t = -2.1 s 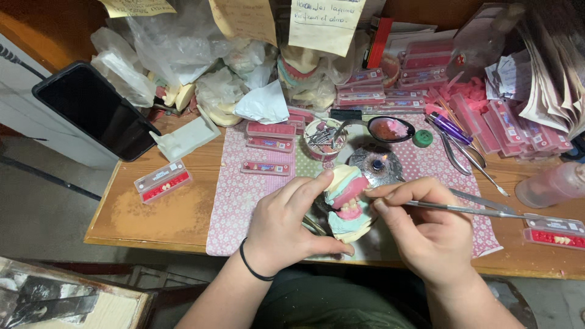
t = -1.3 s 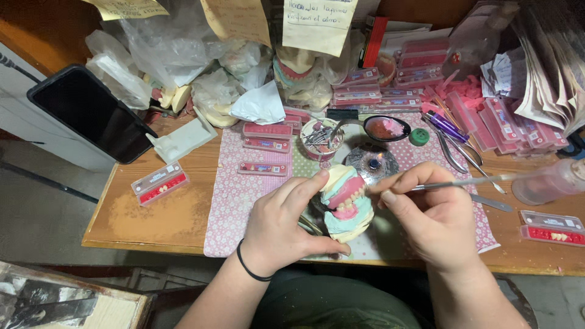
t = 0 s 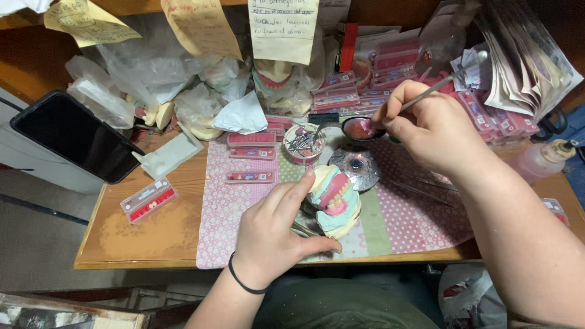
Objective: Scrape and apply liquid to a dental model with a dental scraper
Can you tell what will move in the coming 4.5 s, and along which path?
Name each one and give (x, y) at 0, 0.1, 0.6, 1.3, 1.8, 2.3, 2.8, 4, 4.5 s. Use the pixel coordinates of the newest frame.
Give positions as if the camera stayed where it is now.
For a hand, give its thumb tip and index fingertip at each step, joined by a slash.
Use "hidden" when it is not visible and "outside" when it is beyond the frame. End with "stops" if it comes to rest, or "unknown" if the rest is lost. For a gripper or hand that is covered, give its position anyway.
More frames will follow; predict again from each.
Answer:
dental model on hinged articulator: (333, 201) (332, 201) (328, 204) (308, 215) (309, 222) (306, 223) (303, 225) (309, 226) (318, 219)
double-ended metal dental scraper: (428, 92) (429, 89) (545, 212) (539, 186) (423, 251) (409, 235) (408, 235) (418, 222) (403, 220)
plastic squeeze bottle with pink liquid: (541, 162) (541, 162) (541, 162) (526, 166) (393, 215) (379, 222) (380, 225) (387, 209) (374, 208)
left hand: (342, 250)/(309, 175) (341, 249)/(309, 176) (323, 244)/(305, 178) (285, 251)/(301, 173) (281, 246)/(315, 177) (274, 243)/(312, 179) (276, 240)/(312, 180) (283, 264)/(308, 186) (307, 264)/(310, 186)
right hand: (392, 122)/(392, 119) (398, 119)/(398, 114) (521, 148)/(505, 133) (499, 177)/(534, 151) (380, 243)/(388, 184) (362, 250)/(377, 193) (359, 251)/(379, 199) (372, 239)/(381, 185) (360, 240)/(376, 189)

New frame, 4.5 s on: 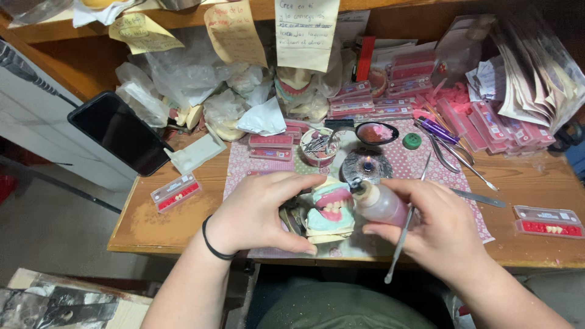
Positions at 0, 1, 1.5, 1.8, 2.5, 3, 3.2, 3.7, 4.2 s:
dental model on hinged articulator: (327, 211) (340, 199) stops
double-ended metal dental scraper: (409, 218) (417, 224) (422, 228) (417, 233) (415, 234) (414, 236) (414, 238) (415, 231) (411, 244)
plastic squeeze bottle with pink liquid: (380, 204) (521, 168) stops
left hand: (315, 252)/(322, 181) (343, 239)/(315, 182) (346, 235)/(314, 184) stops

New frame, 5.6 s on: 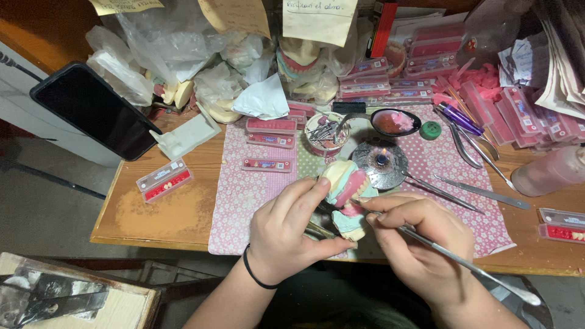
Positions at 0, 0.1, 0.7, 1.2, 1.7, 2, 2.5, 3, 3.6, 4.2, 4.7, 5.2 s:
double-ended metal dental scraper: (441, 249) (445, 246) (462, 219) (514, 136) (482, 71) (495, 68) (566, 190) (571, 199) (427, 234) (431, 234) (573, 190) (533, 235)
plastic squeeze bottle with pink liquid: (549, 171) (549, 171) (549, 171) (549, 171) (549, 171) (549, 171) (549, 171) (567, 170) (396, 225) (399, 225) (558, 168) (542, 164)
left hand: (355, 241)/(323, 182) (356, 241)/(324, 182) (357, 241)/(325, 182) (353, 242)/(324, 185) (351, 243)/(324, 185) (353, 249)/(322, 185) (343, 241)/(316, 184) (352, 237)/(324, 177) (344, 227)/(324, 177) (345, 230)/(327, 178) (349, 238)/(320, 183) (347, 237)/(316, 179)
right hand: (377, 218)/(384, 225) (378, 218)/(387, 225) (384, 205)/(396, 208) (442, 139)/(462, 138) (434, 105)/(445, 101) (443, 98)/(459, 93) (512, 159)/(515, 153) (530, 181)/(575, 174) (377, 247)/(409, 211) (383, 243)/(417, 213) (533, 177)/outside (522, 216)/(505, 187)

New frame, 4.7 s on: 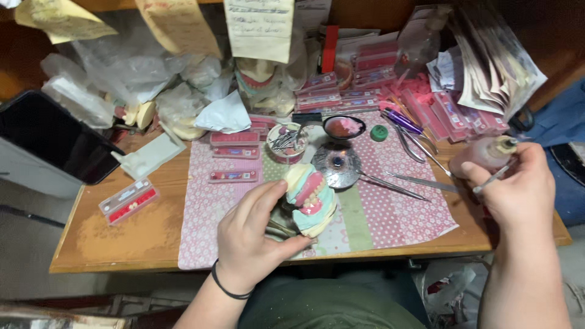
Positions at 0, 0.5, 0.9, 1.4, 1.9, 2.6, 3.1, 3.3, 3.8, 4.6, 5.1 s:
dental model on hinged articulator: (310, 200) (304, 197) (299, 195) stops
double-ended metal dental scraper: (496, 175) (462, 212) (382, 224) (379, 232) (383, 233) (375, 236) (378, 230) (375, 239) (376, 240) (377, 236) (371, 240)
plastic squeeze bottle with pink liquid: (482, 157) (470, 153) stops
right hand: (465, 166)/(504, 151) (450, 197)/(437, 175) (344, 212)/(357, 210) (335, 217)/(349, 219) (339, 220)/(353, 222) (330, 221)/(343, 223) (337, 221)/(351, 218) (330, 223)/(344, 224) (328, 222)/(344, 228) (332, 220)/(345, 222) (324, 224)/(338, 226)

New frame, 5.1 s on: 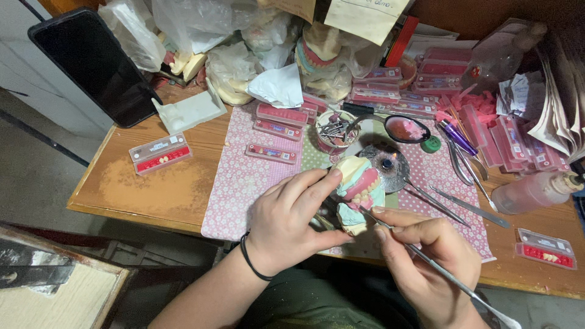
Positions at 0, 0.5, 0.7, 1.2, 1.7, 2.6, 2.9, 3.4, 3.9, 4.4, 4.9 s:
dental model on hinged articulator: (357, 195) (359, 193) (359, 193) (359, 195) (359, 196) (361, 192) (358, 192) (357, 192) (355, 195) (354, 212) (350, 216)
double-ended metal dental scraper: (435, 266) (432, 263) (508, 228) (511, 111) (538, 183) (460, 250) (421, 247) (418, 251) (441, 241) (436, 236) (437, 243)
plastic squeeze bottle with pink liquid: (534, 193) (534, 193) (534, 193) (534, 193) (534, 193) (438, 227) (398, 228) (394, 232) (417, 219) (401, 214) (406, 217)
left hand: (356, 235)/(337, 174) (356, 233)/(337, 174) (357, 234)/(337, 173) (355, 234)/(334, 175) (355, 235)/(333, 175) (348, 218)/(340, 184) (350, 219)/(339, 180) (348, 220)/(337, 179) (342, 237)/(327, 165) (323, 240)/(361, 136) (312, 234)/(352, 131)
right hand: (379, 234)/(397, 240) (381, 233)/(398, 236) (445, 195)/(469, 201) (462, 125)/(475, 121) (487, 145)/(497, 149) (416, 238)/(458, 211) (374, 248)/(404, 212) (371, 252)/(399, 216) (395, 242)/(426, 202) (389, 251)/(406, 199) (392, 248)/(410, 207)

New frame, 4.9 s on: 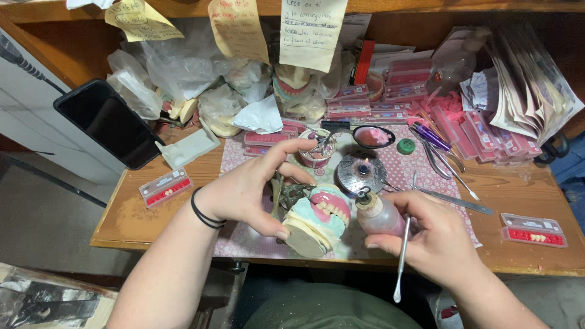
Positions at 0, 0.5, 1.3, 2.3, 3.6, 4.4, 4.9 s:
dental model on hinged articulator: (316, 219) (316, 220) (313, 209) (303, 210) (322, 196) (335, 211) (325, 198)
double-ended metal dental scraper: (406, 236) (404, 237) (404, 238) (399, 229) (522, 271) (382, 238) (396, 242)
plastic squeeze bottle with pink liquid: (378, 217) (379, 216) (381, 216) (371, 204) (519, 180) stops
left hand: (286, 239)/(310, 147) (285, 238)/(308, 146) (280, 224)/(298, 143) (265, 219)/(287, 143) (306, 245)/(277, 159) (297, 214)/(322, 161) (304, 184)/(295, 149)
right hand: (367, 245)/(379, 207) (367, 244)/(379, 206) (366, 242)/(380, 204) (357, 236)/(368, 188) (502, 223)/(492, 205) (349, 239)/(340, 193) (363, 246)/(352, 187)

